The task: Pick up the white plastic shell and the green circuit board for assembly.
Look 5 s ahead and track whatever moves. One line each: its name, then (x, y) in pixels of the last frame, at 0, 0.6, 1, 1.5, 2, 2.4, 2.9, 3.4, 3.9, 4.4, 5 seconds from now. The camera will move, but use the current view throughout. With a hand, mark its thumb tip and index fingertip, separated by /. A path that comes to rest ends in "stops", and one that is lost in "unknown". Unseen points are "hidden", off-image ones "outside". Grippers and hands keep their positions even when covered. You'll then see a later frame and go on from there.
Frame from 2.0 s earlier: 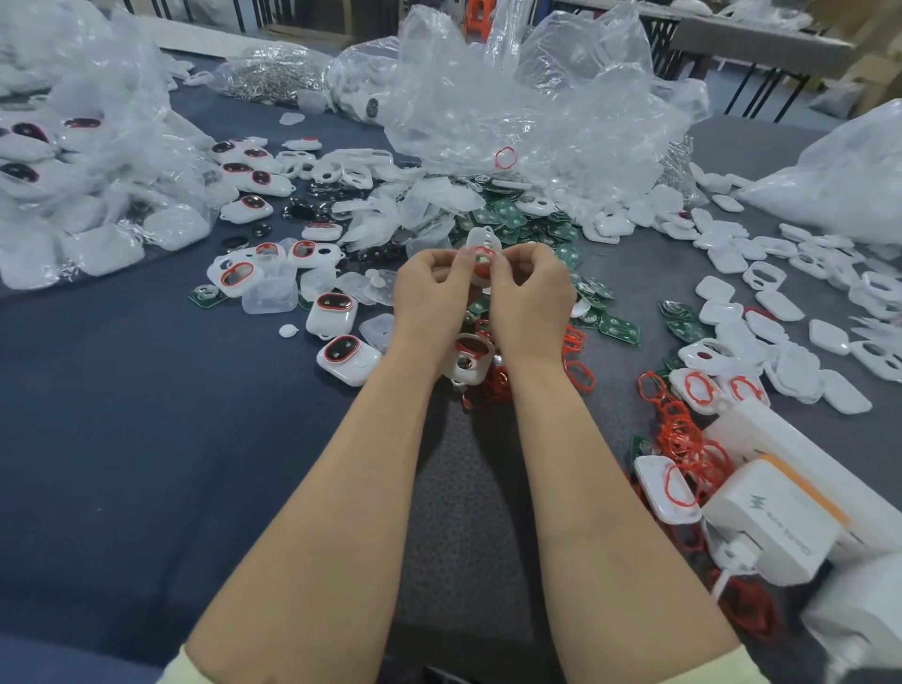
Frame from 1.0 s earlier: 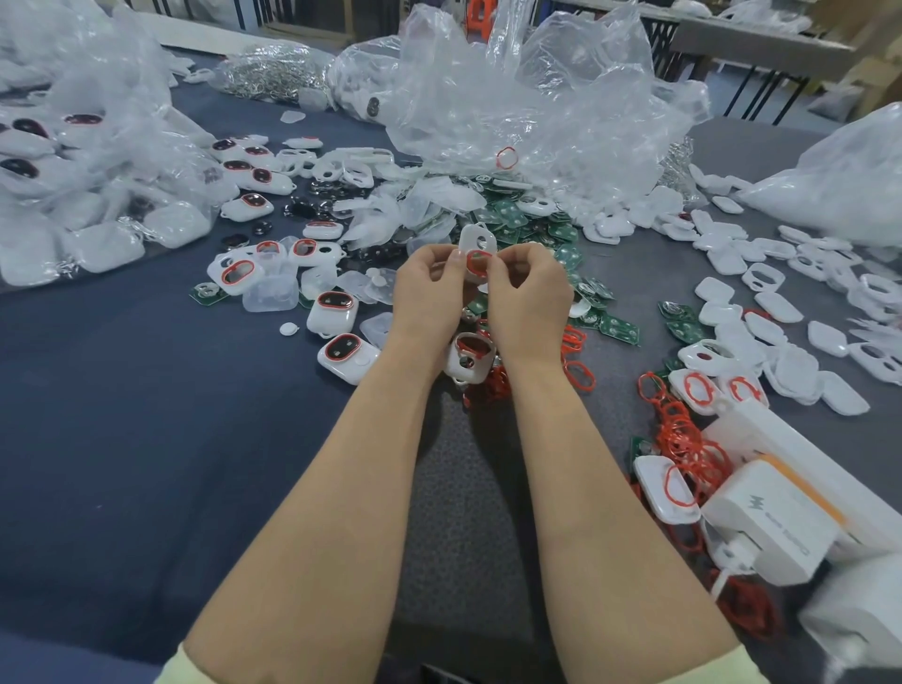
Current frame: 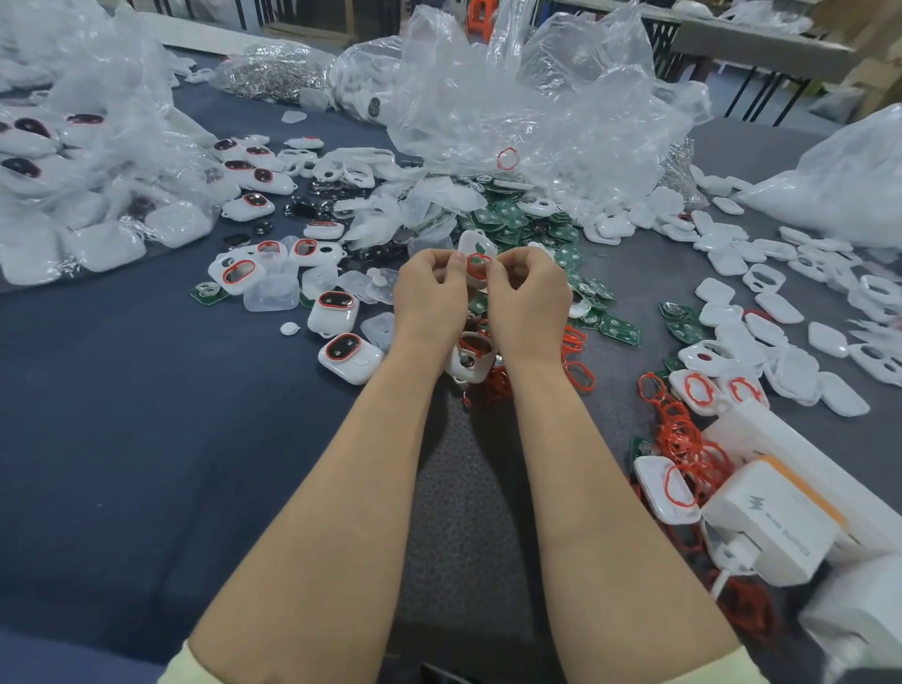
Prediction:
left hand: (455, 251)/(464, 258) (458, 251)/(465, 259) (460, 250)/(469, 259) (473, 253)/(467, 263) (458, 255)/(459, 258) (463, 251)/(466, 250) (458, 252)/(467, 256) (462, 249)/(468, 253) (470, 252)/(479, 257) (476, 252)/(478, 259) (489, 254)/(479, 263)

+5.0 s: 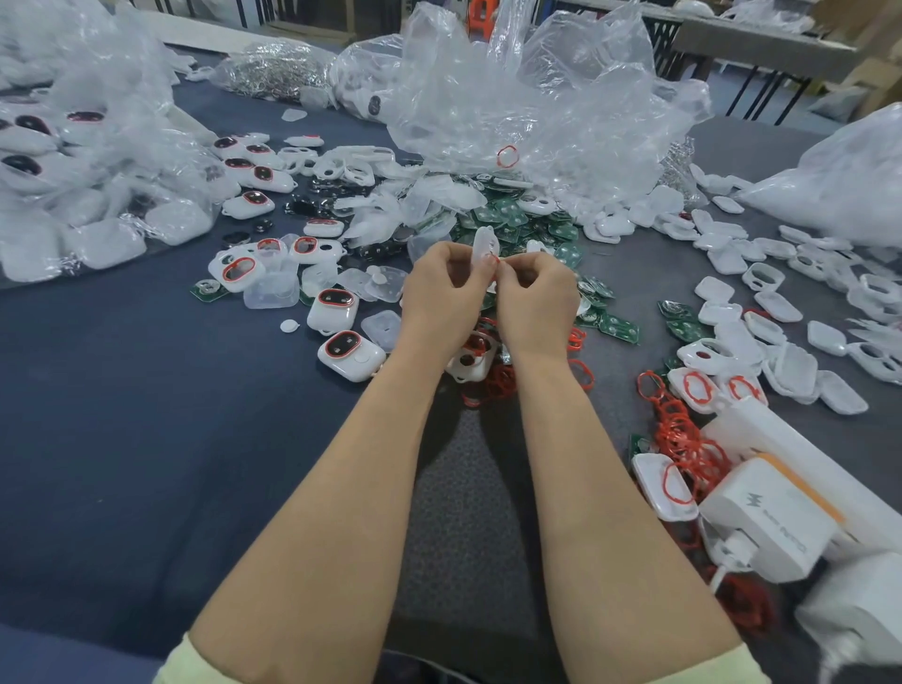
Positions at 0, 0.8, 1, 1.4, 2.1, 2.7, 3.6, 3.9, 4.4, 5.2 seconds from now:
left hand: (488, 251)/(479, 259) (468, 253)/(467, 258) (462, 253)/(474, 254) (466, 254)/(482, 255) (493, 249)/(488, 264) (461, 246)/(473, 254) (468, 250)/(475, 251) (468, 251)/(477, 254) (469, 253)/(476, 256) (483, 263)/(473, 257)
right hand: (503, 257)/(498, 263) (497, 258)/(494, 267) (488, 249)/(488, 250) (491, 248)/(477, 259) (486, 275)/(490, 271) (508, 255)/(501, 251) (505, 248)/(499, 249) (503, 249)/(498, 253) (503, 252)/(497, 257) (501, 256)/(497, 265)

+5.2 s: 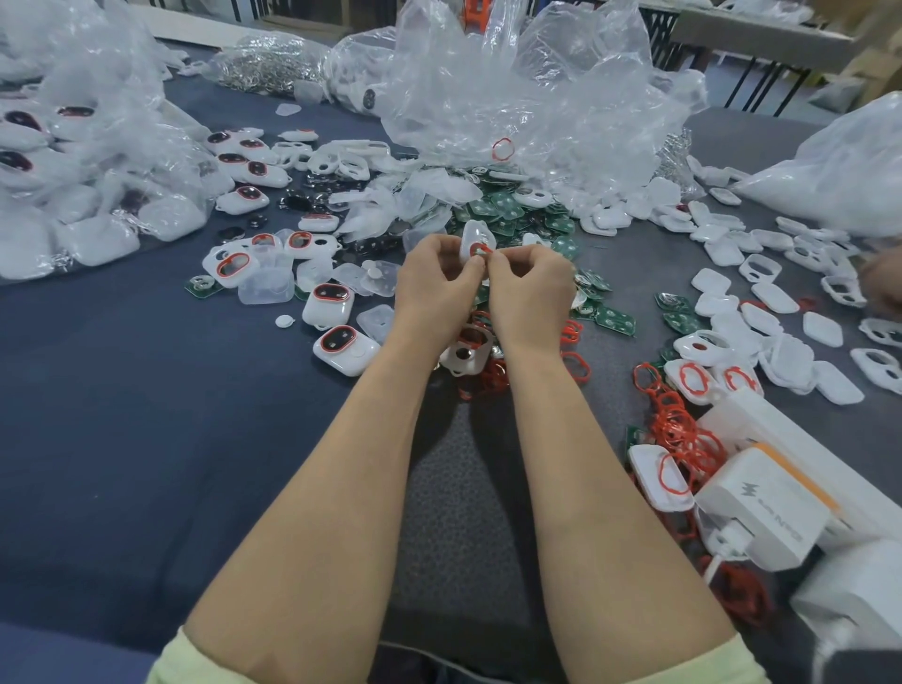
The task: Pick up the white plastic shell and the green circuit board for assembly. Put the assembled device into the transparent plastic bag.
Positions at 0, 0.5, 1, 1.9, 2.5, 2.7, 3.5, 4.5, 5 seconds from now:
white plastic front shell: (478, 243) (469, 227) (474, 228) (477, 229) (481, 251) (415, 223) (368, 216) (451, 233) (458, 228)
red oval plastic ring: (481, 252) (470, 236) (476, 240) (478, 243) (435, 235) (421, 233) (380, 226) (456, 248) (460, 245)
black oval lens insert: hidden hidden hidden hidden hidden hidden hidden (499, 232) (459, 231)
left hand: (478, 256)/(467, 249) (460, 240)/(463, 240) (463, 242)/(468, 242) (467, 233)/(468, 236) (474, 241)/(474, 255) (402, 221)/(411, 236) (360, 224)/(365, 228) (441, 236)/(455, 241) (447, 238)/(460, 239)
right hand: (496, 248)/(491, 258) (484, 237)/(488, 245) (483, 241)/(478, 244) (495, 212)/(482, 233) (498, 232)/(490, 233) (507, 241)/(498, 236) (500, 249)/(509, 246) (498, 242)/(507, 229) (474, 245)/(466, 238)

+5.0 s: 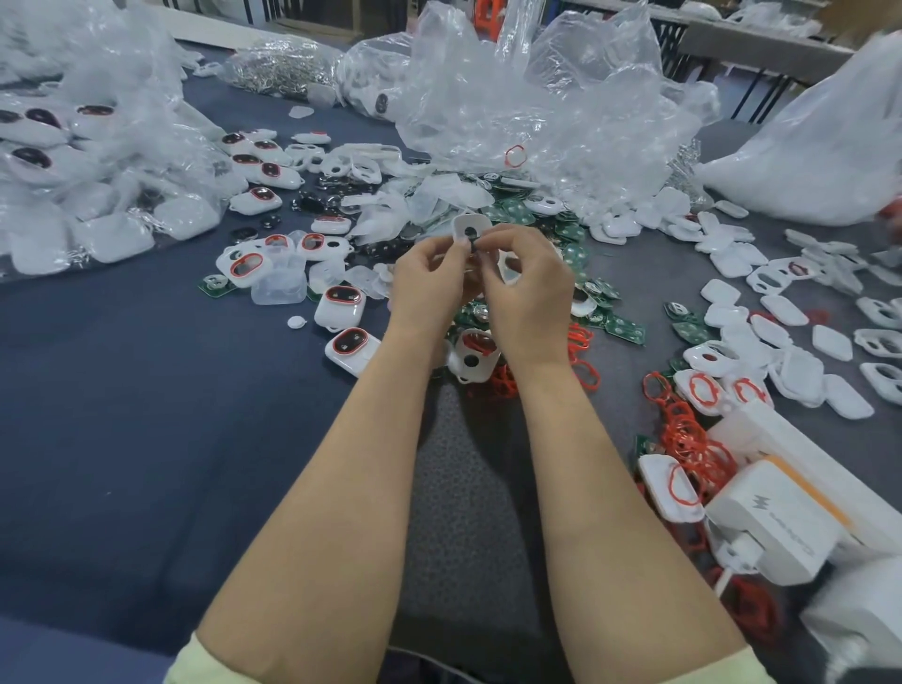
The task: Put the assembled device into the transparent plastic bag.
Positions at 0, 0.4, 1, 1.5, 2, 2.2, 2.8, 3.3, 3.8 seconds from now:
white plastic front shell: (471, 236) (480, 238) (465, 243) (503, 241) (507, 241) (503, 233) (489, 237) (479, 250) (491, 259)
red oval plastic ring: (472, 252) (478, 253) (463, 256) (496, 253) (501, 249) (490, 234) (481, 228) (481, 239) (489, 245)
black oval lens insert: (472, 238) (478, 253) (463, 256) (496, 253) (501, 249) (490, 234) (481, 228) (481, 239) (489, 245)
left hand: (459, 245)/(472, 246) (473, 261)/(475, 248) (458, 253)/(458, 245) (470, 248)/(482, 236) (475, 246)/(484, 240) (480, 238)/(479, 237) (463, 233)/(464, 228) (462, 237)/(468, 230) (481, 243)/(488, 233)
right hand: (487, 253)/(479, 245) (492, 246)/(492, 240) (490, 251)/(485, 244) (511, 242)/(511, 231) (520, 245)/(516, 232) (497, 244)/(506, 237) (495, 249)/(501, 236) (488, 241)/(490, 238) (498, 244)/(494, 243)

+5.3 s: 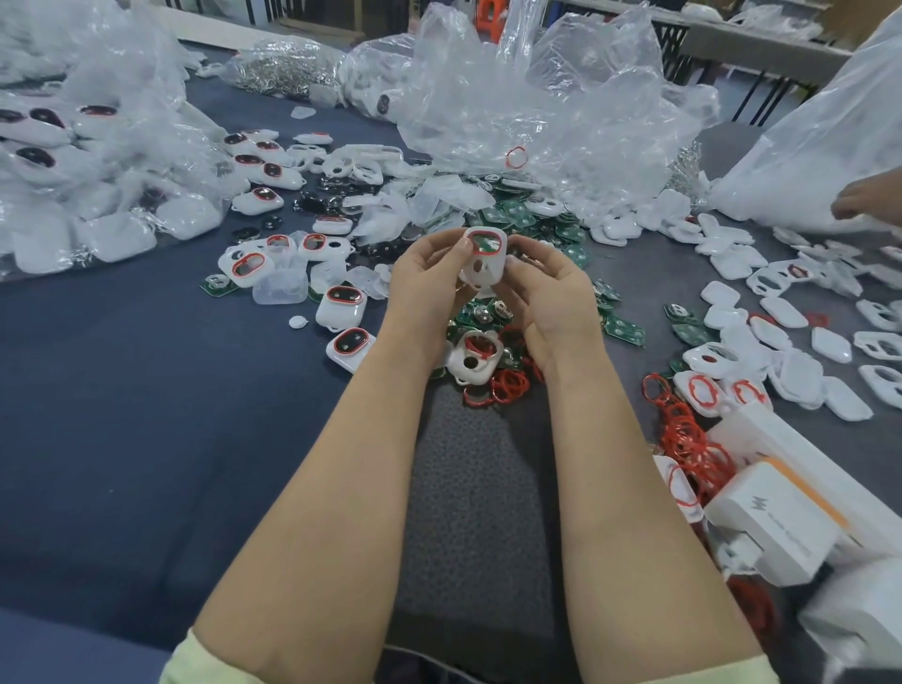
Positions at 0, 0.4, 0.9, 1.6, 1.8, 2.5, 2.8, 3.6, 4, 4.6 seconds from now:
white plastic front shell: (483, 257) (488, 261) (493, 264) (493, 252) (495, 253) (499, 242) (476, 232) (455, 244) stops
red oval plastic ring: (485, 243) (490, 245) (493, 250) (493, 236) (498, 241) (496, 235) (483, 235) (451, 237) (450, 242) (453, 244)
black oval lens insert: (512, 252) (491, 245) (493, 250) (493, 236) (498, 241) (496, 235) (483, 235) (451, 237) (450, 242) (453, 244)
left hand: (470, 243)/(472, 237) (476, 246)/(475, 241) (482, 258)/(481, 248) (483, 241)/(498, 229) (485, 243)/(492, 225) (480, 244)/(488, 245) (451, 218)/(479, 247) (446, 247)/(454, 239) (445, 248)/(454, 245) (457, 252)/(459, 248)
right hand: (501, 262)/(502, 242) (512, 248)/(502, 245) (504, 250)/(515, 242) (506, 237)/(499, 229) (511, 235)/(497, 232) (507, 229)/(504, 235) (492, 242)/(487, 239) (492, 329)/(484, 322) (481, 326)/(497, 317) (507, 297)/(501, 282)

